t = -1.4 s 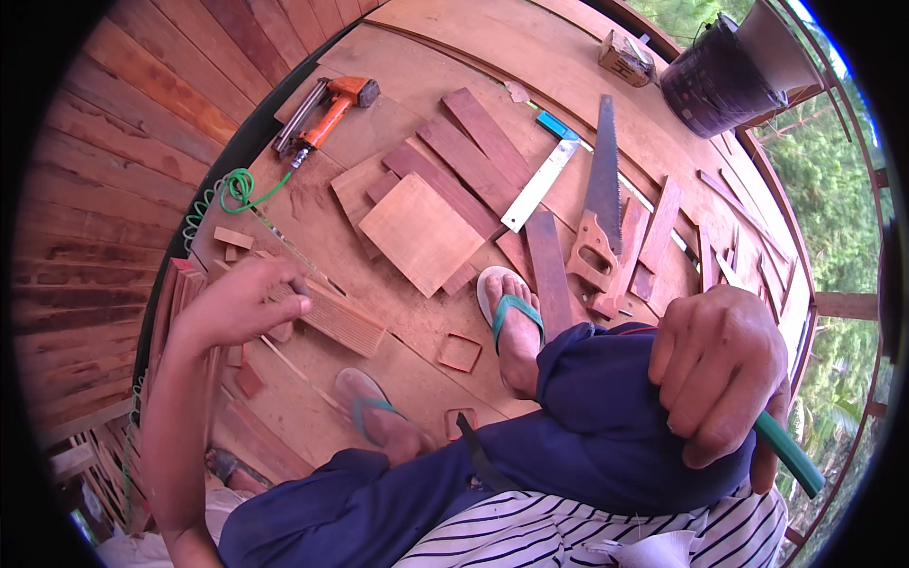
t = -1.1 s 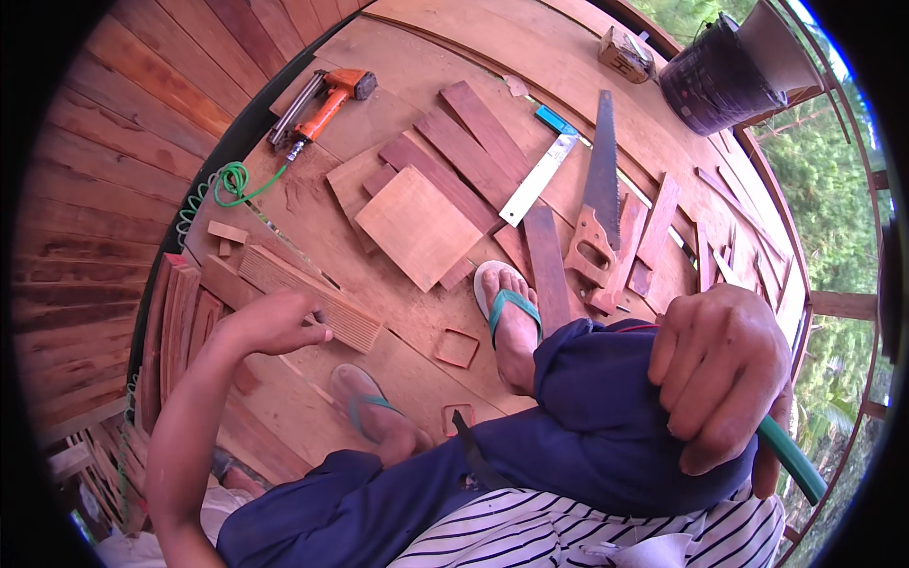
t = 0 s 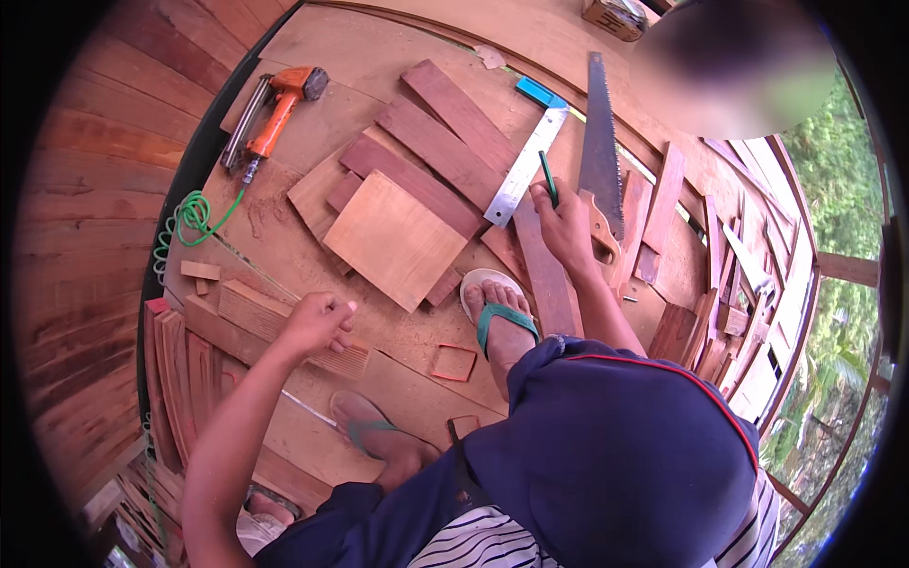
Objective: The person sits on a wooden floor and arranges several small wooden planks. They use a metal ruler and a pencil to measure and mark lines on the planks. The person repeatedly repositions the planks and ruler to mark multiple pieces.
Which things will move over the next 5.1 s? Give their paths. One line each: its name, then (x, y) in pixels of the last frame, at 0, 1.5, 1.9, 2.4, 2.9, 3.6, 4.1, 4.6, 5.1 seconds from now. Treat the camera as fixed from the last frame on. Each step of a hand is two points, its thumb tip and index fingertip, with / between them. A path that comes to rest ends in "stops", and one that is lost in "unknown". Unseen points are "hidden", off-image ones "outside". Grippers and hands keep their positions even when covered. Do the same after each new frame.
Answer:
metal try square with blue handle: (528, 159) (384, 253) (381, 226) (403, 211) (405, 208) (405, 213) (408, 212) (406, 214) (419, 200)
green pencil: (548, 179) (505, 237) (459, 279) (467, 264) (458, 273) (452, 284) (455, 279) (452, 286) (500, 233)
left hand: (352, 302)/(346, 317) (291, 230)/(264, 199) (314, 189)/(313, 182) (385, 209)/(348, 173) (377, 211)/(358, 176) (382, 207)/(364, 176) (389, 205)/(369, 173) (380, 205)/(367, 174) (298, 208)/(292, 208)
right hand: (534, 188)/(535, 193) (486, 264)/(484, 274) (453, 295)/(457, 267) (473, 290)/(470, 242) (465, 286)/(466, 238) (459, 296)/(463, 242) (458, 296)/(466, 241) (457, 302)/(464, 242) (474, 258)/(470, 247)

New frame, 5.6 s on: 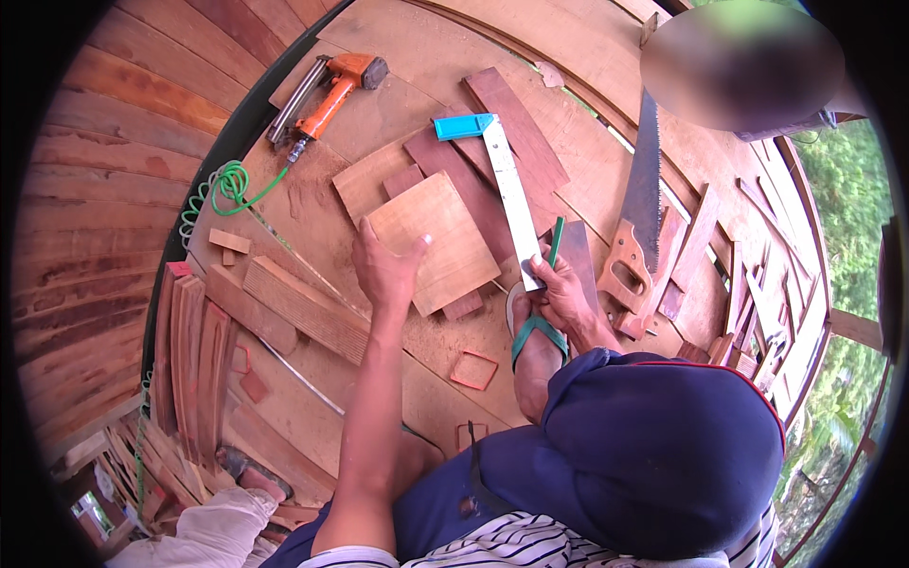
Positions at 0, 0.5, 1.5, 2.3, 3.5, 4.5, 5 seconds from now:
metal try square with blue handle: (507, 185) (512, 182) (464, 227) (529, 186) (375, 193) (271, 103) (286, 127)
green pencil: (555, 244) (561, 243) (513, 281) (562, 257) (500, 121) (486, 242) (547, 216)
square light wooden board: (433, 241) (443, 226) (456, 238) (410, 235) (420, 227) stops
left hand: (425, 238)/(369, 223) (480, 252)/(418, 180) (435, 258)/(424, 279) (358, 228)/(365, 228) (213, 387)/(317, 234) (176, 253)/(208, 187) (172, 267)/(199, 210)
right hand: (533, 254)/(529, 251) (545, 252)/(538, 253) (505, 295)/(503, 293) (539, 270)/(530, 260) (511, 126)/(501, 109) (479, 273)/(492, 243) (528, 226)/(528, 221)

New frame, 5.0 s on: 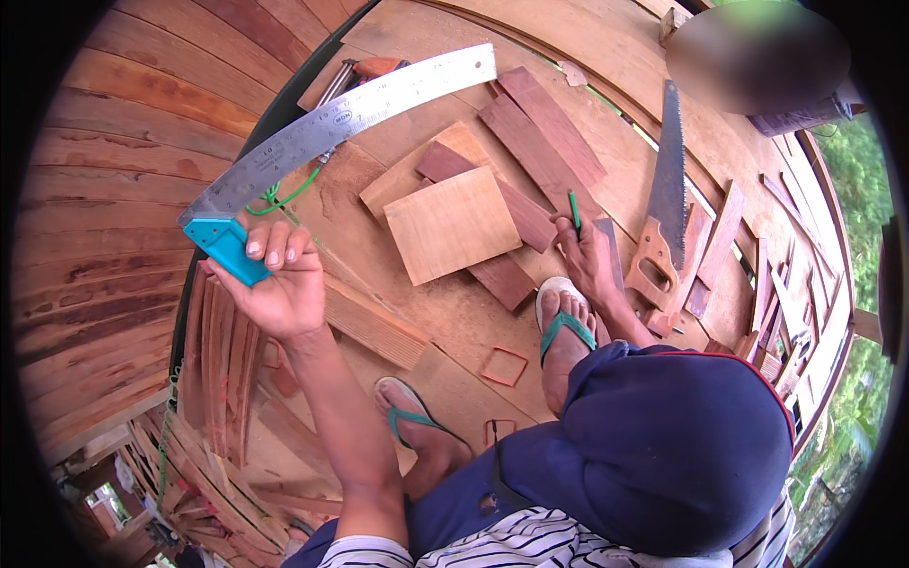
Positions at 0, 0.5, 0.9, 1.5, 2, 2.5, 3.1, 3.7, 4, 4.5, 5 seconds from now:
metal try square with blue handle: (320, 128) (337, 100) (441, 153) (539, 144) (540, 132) (470, 206) (473, 197) (465, 202) (464, 203) (466, 203) (456, 197)
green pencil: (575, 213) (579, 209) (629, 198) (639, 231) (639, 195) (551, 226) (551, 226) (540, 222) (538, 221) (545, 222) (552, 219)
left hand: (207, 261)/(235, 207) (221, 245)/(247, 202) (286, 216)/(329, 200) (580, 287)/(569, 231) (402, 249)/(388, 244) (392, 204)/(391, 192) (531, 281)/(485, 202) (520, 282)/(486, 209) (520, 286)/(491, 212) (518, 287)/(496, 211) (533, 262)/(521, 227)
right hand: (557, 223)/(557, 219) (565, 217)/(568, 218) (612, 201)/(590, 206) (601, 258)/(588, 227) (609, 208)/(608, 193) (531, 242)/(536, 236) (538, 239)/(547, 243) (534, 226)/(534, 235) (534, 231)/(535, 238) (537, 229)/(544, 242) (541, 228)/(545, 239)

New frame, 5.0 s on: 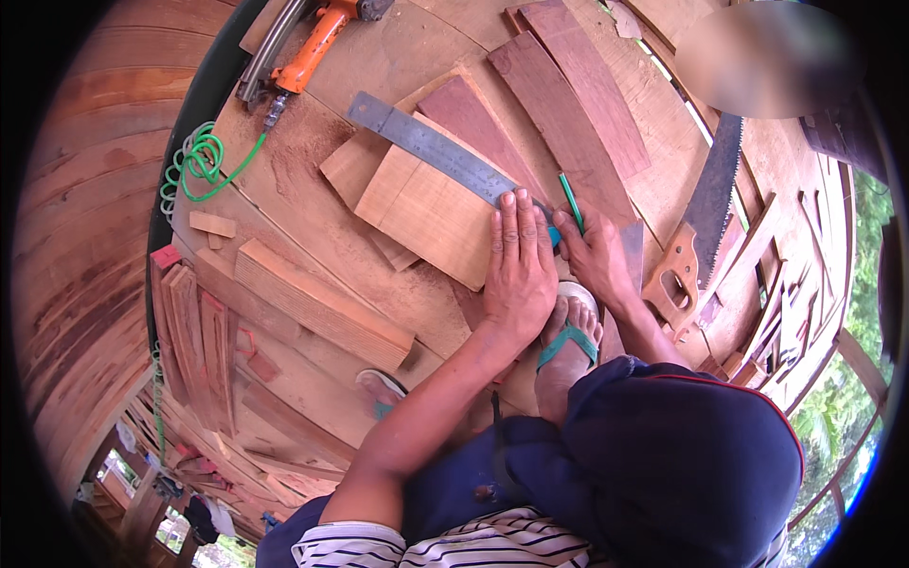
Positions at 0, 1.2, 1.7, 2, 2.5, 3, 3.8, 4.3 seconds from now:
metal try square with blue handle: (452, 160) (463, 178) (461, 171) (462, 173) (464, 169) (453, 160) (449, 155) (471, 162)
green pencil: (572, 203) (554, 206) (558, 202) (561, 203) (575, 205) (548, 159) (494, 142) (575, 190)
left hand: (543, 253)/(533, 209) (525, 268)/(501, 191) (524, 265)/(504, 188) (525, 266)/(504, 189) (528, 266)/(506, 187) (531, 265)/(508, 186) (535, 262)/(512, 188) (536, 260)/(518, 185)
right hand: (558, 215)/(559, 224) (548, 215)/(553, 230) (551, 212)/(555, 225) (551, 214)/(552, 221) (569, 215)/(570, 223) (514, 153)/(505, 138) (464, 144)/(456, 130) (567, 204)/(564, 199)

